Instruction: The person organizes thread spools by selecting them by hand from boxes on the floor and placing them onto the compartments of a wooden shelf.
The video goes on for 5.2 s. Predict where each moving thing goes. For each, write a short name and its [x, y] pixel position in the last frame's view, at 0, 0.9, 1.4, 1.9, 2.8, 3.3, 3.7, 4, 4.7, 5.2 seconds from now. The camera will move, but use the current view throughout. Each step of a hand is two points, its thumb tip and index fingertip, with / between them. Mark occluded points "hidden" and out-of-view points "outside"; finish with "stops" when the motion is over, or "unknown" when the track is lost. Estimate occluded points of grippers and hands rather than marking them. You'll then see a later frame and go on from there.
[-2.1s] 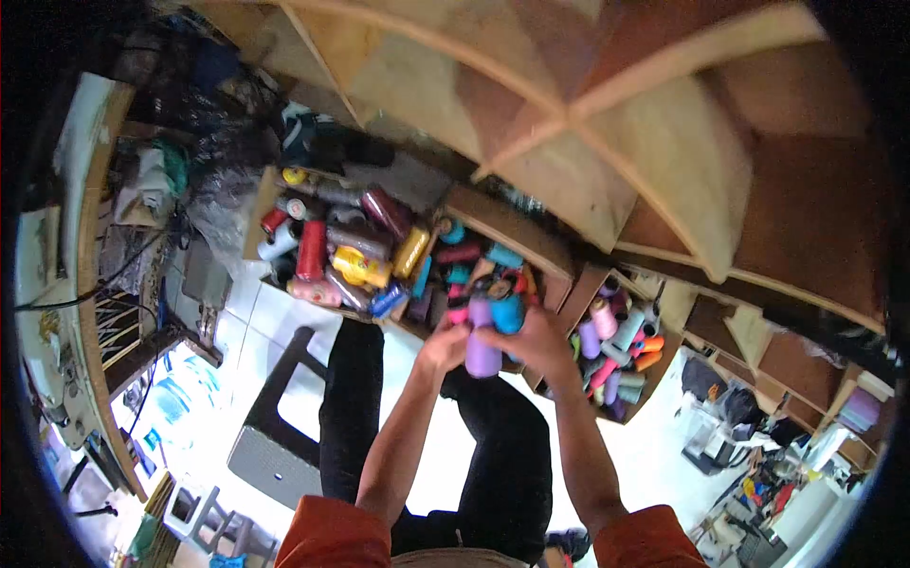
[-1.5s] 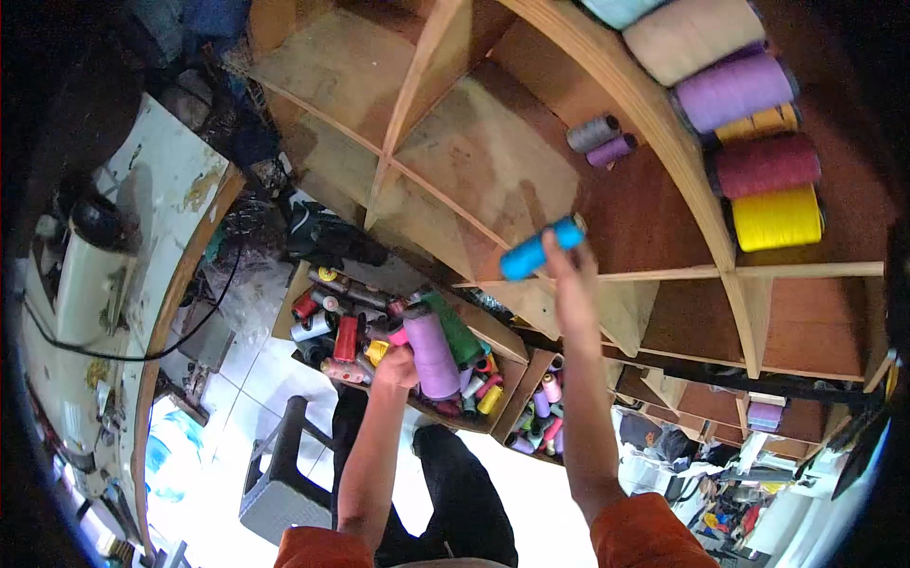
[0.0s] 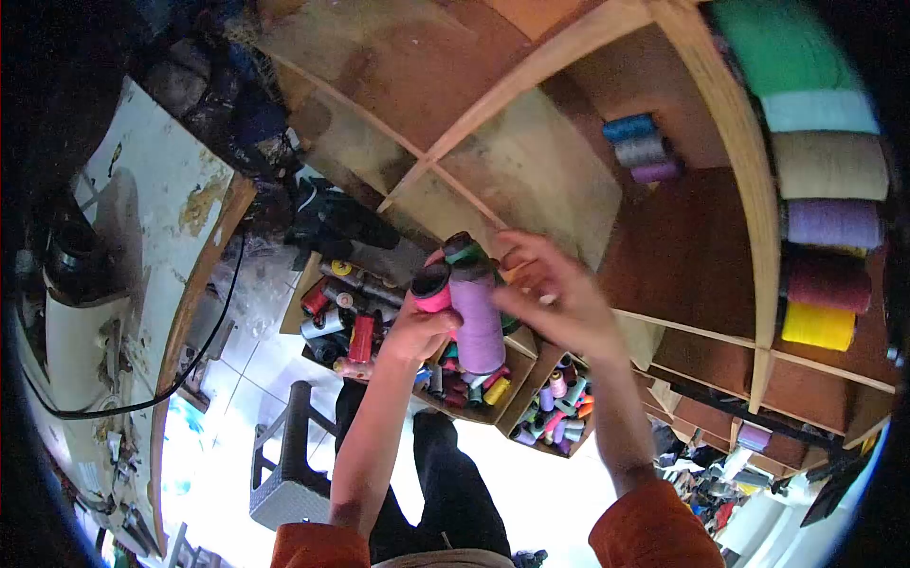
lilac thread spool: [476, 318] [609, 113] stops
green thread spool: [464, 251] [424, 310] [439, 298] [520, 316] [601, 98] [598, 91] stops
pink thread spool: [432, 291] [396, 332] [409, 320] [471, 336] [380, 333] [455, 287] [593, 175] [591, 77] [582, 71] hidden
left hand: [457, 328]/[455, 252] [402, 340]/[397, 279] [415, 331]/[406, 267] [505, 367]/[500, 287] [400, 337]/[391, 297] [465, 286]/[450, 238] [539, 269]/[506, 208] [475, 324]/[441, 266] [439, 343]/[412, 294] [474, 380]/[473, 368]
right hand: [495, 292]/[503, 245] [624, 91]/[643, 86] [621, 92]/[639, 87] [536, 300]/[540, 265] [608, 67]/[634, 39] [587, 213]/[570, 187] [638, 220]/[643, 198] [610, 61]/[623, 45] [606, 57]/[622, 38] [504, 391]/[505, 386]

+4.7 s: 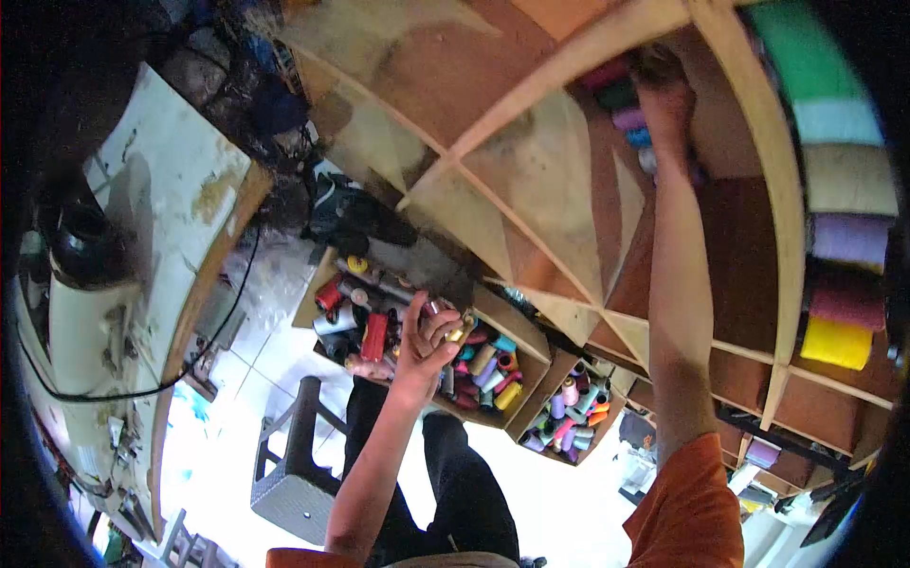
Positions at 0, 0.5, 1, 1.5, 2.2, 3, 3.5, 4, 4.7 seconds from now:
yellow thread spool: [508, 395] [508, 395] [508, 399] [508, 403] [569, 364] hidden hidden [602, 61] hidden
purple thread spool: [485, 372] [485, 372] [485, 372] [485, 372] [478, 393] [426, 354] [439, 346] [534, 277] hidden
tan thread spool: [481, 359] [481, 359] [481, 359] [489, 351] [448, 375] [393, 320] [414, 298] [470, 237] [432, 286]
left hand: [455, 345]/[429, 294] [486, 384]/[486, 371] [498, 373]/[486, 348] [492, 370]/[487, 349] [493, 400]/[443, 366] [437, 361]/[390, 310] [453, 360]/[412, 290] [503, 280]/[453, 217] [452, 313]/[419, 261]
right hand: [633, 60]/[648, 42] [516, 396]/[517, 391] [509, 391]/[520, 377] [512, 395]/[516, 392] [588, 376]/[598, 371] [614, 29]/[628, 17] [588, 109]/[598, 101] [544, 321]/[535, 283] [564, 75]/[588, 61]

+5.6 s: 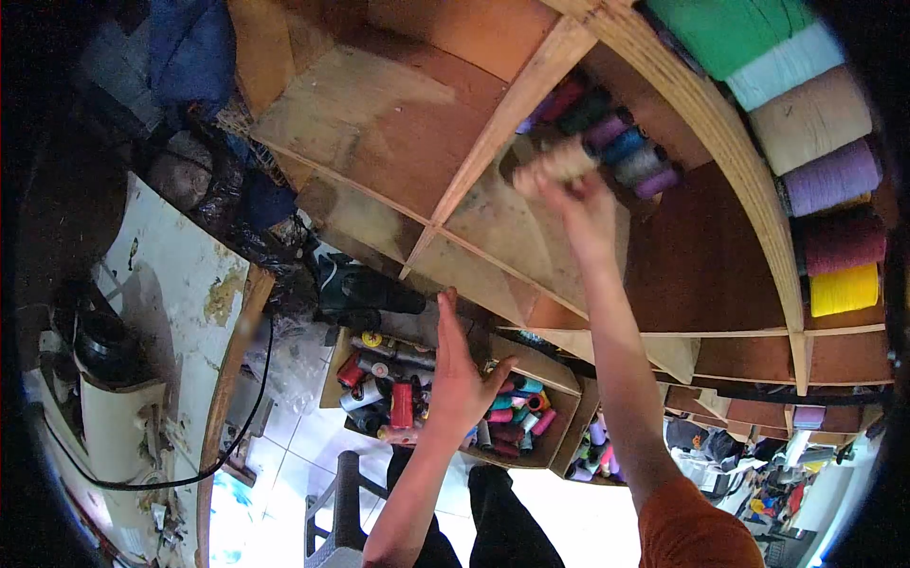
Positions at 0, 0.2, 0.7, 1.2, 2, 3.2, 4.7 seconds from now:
tan thread spool: [556, 166] [535, 133] [519, 127] hidden hidden hidden hidden
dark red thread spool: hidden hidden hidden [521, 438] hidden [564, 427] [518, 148]
large dark red thread spool: hidden hidden hidden [518, 449] [495, 444] [545, 439] [434, 412]
gray thread spool: hidden hidden hidden hidden [472, 438] hidden [406, 415]
left hand: [510, 360]/[438, 293] [497, 372]/[432, 315] [459, 381]/[425, 333] [511, 431]/[506, 417] [500, 427]/[477, 416] [546, 437]/[534, 409] [411, 423]/[414, 365]
right hand: [542, 178]/[554, 163] [520, 135]/[534, 122] [505, 151]/[531, 147] [534, 431]/[532, 425] [500, 450]/[504, 431] [543, 452]/[576, 415] [530, 140]/[504, 153]

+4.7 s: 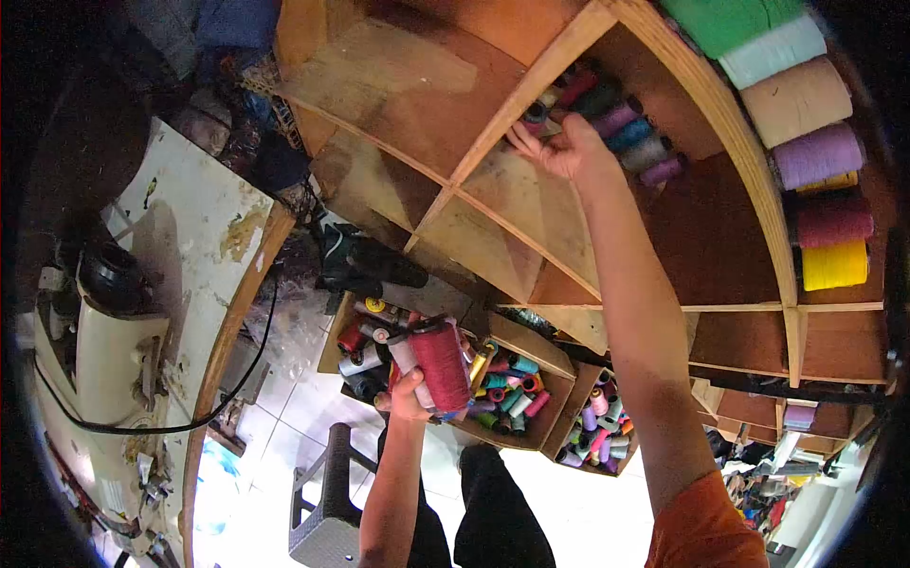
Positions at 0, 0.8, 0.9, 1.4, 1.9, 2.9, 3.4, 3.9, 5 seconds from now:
dark red thread spool: [536, 121] [549, 99] stops
large dark red thread spool: [441, 365] [426, 345] [432, 332] [545, 205] [517, 145] [530, 130] stops
lavender thread spool: hidden hidden hidden [442, 304] [434, 323] [515, 202] [510, 168] [501, 160] [495, 164]
gray thread spool: [411, 369] [395, 350] [400, 342] [418, 321] [409, 340] [419, 316] [418, 323] [443, 320] [659, 187]
left hand: [417, 375]/[422, 321] [402, 354]/[416, 306] [410, 343]/[409, 286] [439, 320]/[408, 274] [424, 336]/[405, 298] [438, 323]/[415, 259] [438, 326]/[424, 286] [464, 325]/[439, 275] [560, 352]/[518, 303]
right hand: [547, 116]/[522, 127] [517, 158]/[518, 155] [489, 233]/[493, 222] [544, 233]/[576, 207] [516, 138]/[554, 114] [533, 194]/[502, 202] [518, 184]/[483, 192] [506, 183]/[481, 189] [669, 166]/[680, 165]

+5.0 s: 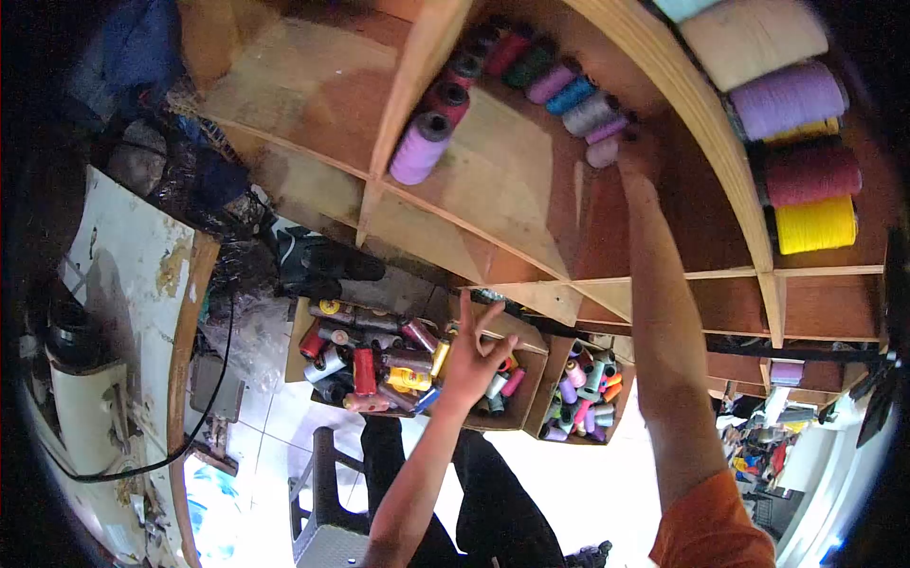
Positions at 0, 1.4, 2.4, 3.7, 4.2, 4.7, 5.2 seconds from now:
light gray thread spool: [496, 385] [496, 385] [496, 381] [526, 403] [563, 383] [604, 160] [597, 167]
large pink thread spool: hidden hidden [479, 377] [517, 377] [490, 383] [391, 380] [367, 383]
teal thread spool: hidden hidden [476, 365] [490, 378] [442, 378] [344, 373] [331, 378]
left hand: [510, 339]/[461, 291] [449, 391]/[429, 363] [465, 368]/[473, 340] [495, 388]/[495, 370] [445, 400]/[469, 343] [338, 403]/[383, 326] [328, 400]/[363, 340]
right hand: [617, 126]/[629, 124] [595, 134]/[608, 130] [490, 380]/[525, 371] [521, 402]/[523, 372] [557, 375]/[542, 350] [599, 147]/[606, 126] [594, 152]/[602, 128]

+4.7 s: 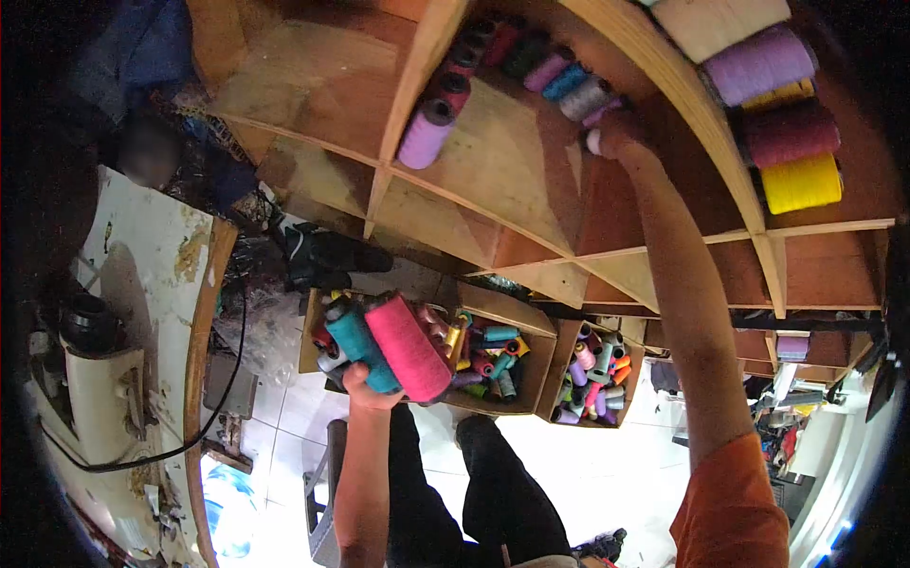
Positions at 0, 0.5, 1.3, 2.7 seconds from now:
large pink thread spool: [408, 346] [384, 354] [416, 313] [590, 152]
teal thread spool: [361, 346] [348, 356] [376, 316] [419, 294]
left hand: [357, 373]/[398, 300] [346, 375]/[377, 318] [376, 339]/[402, 287] [420, 308]/[437, 271]
right hand: [595, 128]/[601, 109] [591, 134]/[597, 111] [428, 313]/[427, 266] [498, 266]/[499, 234]

